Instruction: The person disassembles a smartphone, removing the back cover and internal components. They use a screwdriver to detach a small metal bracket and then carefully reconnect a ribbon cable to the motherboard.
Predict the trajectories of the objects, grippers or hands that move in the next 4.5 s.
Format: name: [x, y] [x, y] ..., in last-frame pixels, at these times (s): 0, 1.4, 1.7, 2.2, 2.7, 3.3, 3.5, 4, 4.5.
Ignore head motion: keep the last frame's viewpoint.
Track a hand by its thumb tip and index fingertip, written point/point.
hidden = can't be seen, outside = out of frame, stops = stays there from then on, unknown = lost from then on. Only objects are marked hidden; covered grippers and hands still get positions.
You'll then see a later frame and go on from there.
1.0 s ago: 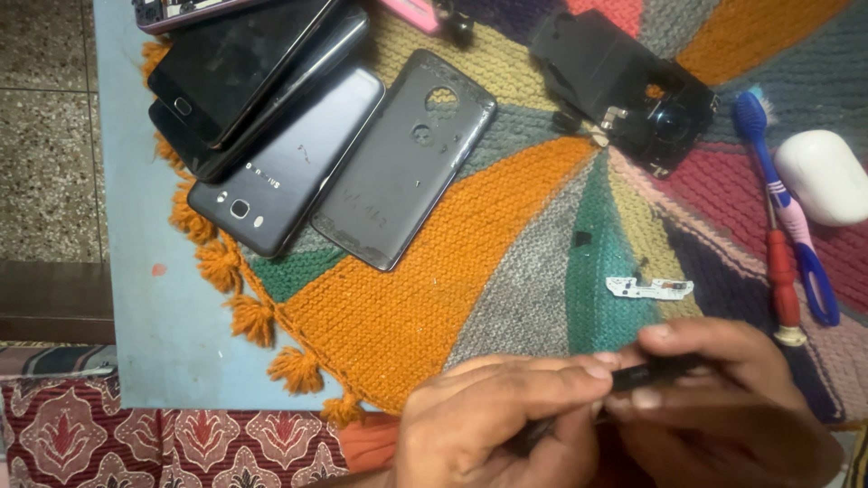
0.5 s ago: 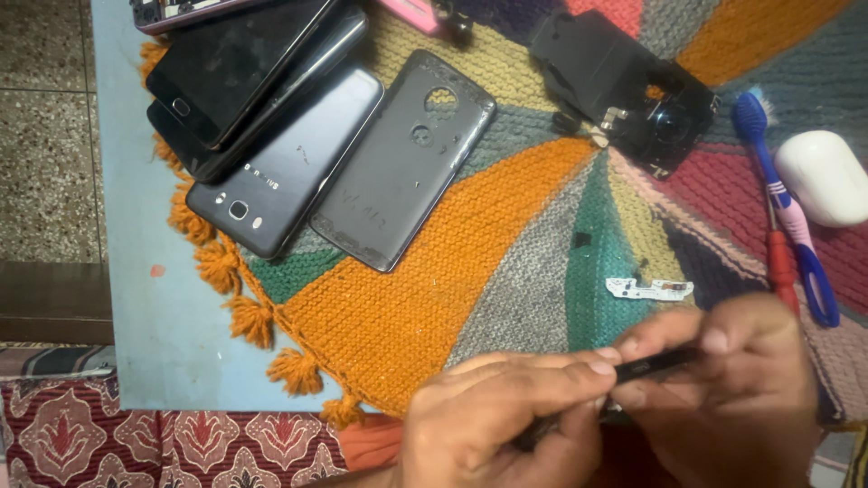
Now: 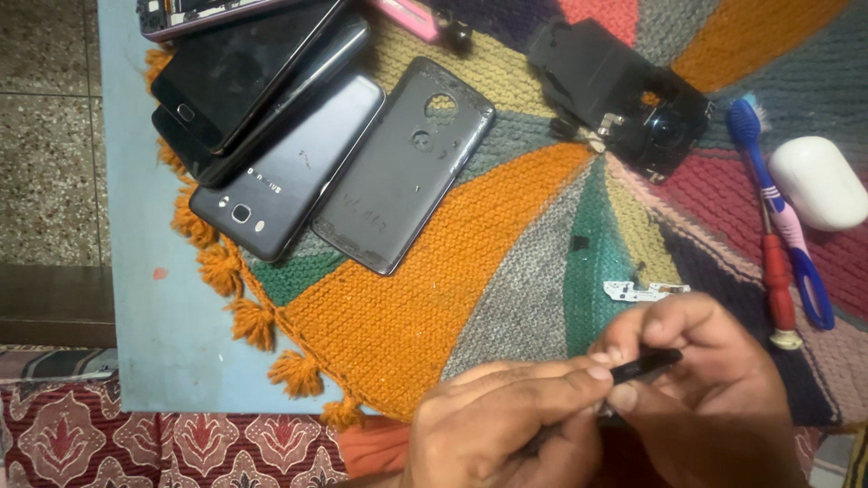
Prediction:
opened black smartphone with exposed internals: [597, 400] [583, 386] [592, 398] [607, 411] [608, 422] [589, 405] [595, 398] [597, 392] [589, 390]
left hand: [593, 395]/[591, 381] [589, 377]/[585, 352] [601, 399]/[599, 364] [609, 418]/[603, 386] [628, 433]/[607, 405] [599, 391]/[590, 343] [589, 366]/[583, 325] [592, 392]/[592, 360] [577, 365]/[575, 333]
right hand: [616, 398]/[646, 341] [590, 393]/[610, 395] [627, 420]/[638, 388] [651, 415]/[674, 398] [677, 406]/[668, 344] [625, 381]/[639, 355] [630, 374]/[642, 340] [622, 383]/[639, 343] [607, 365]/[621, 327]

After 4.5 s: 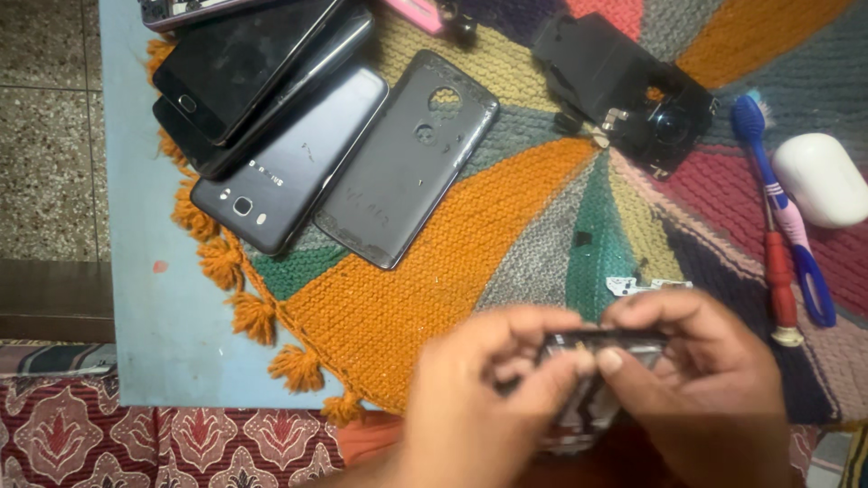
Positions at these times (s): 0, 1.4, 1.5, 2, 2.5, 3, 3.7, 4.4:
opened black smartphone with exposed internals: [590, 386] [527, 348] [528, 348] [527, 344] [528, 341] [526, 350] [532, 351] [535, 342]
left hand: [578, 361]/[577, 329] [529, 327]/[542, 273] [530, 330]/[543, 272] [546, 343]/[526, 290] [530, 339]/[532, 264] [522, 342]/[529, 282] [530, 341]/[537, 278] [573, 411]/[542, 282]
right hand: [607, 362]/[622, 324] [564, 305]/[575, 276] [564, 305]/[576, 276] [562, 300]/[575, 272] [566, 299]/[570, 269] [558, 297]/[565, 273] [560, 295]/[570, 282] [559, 290]/[568, 276]

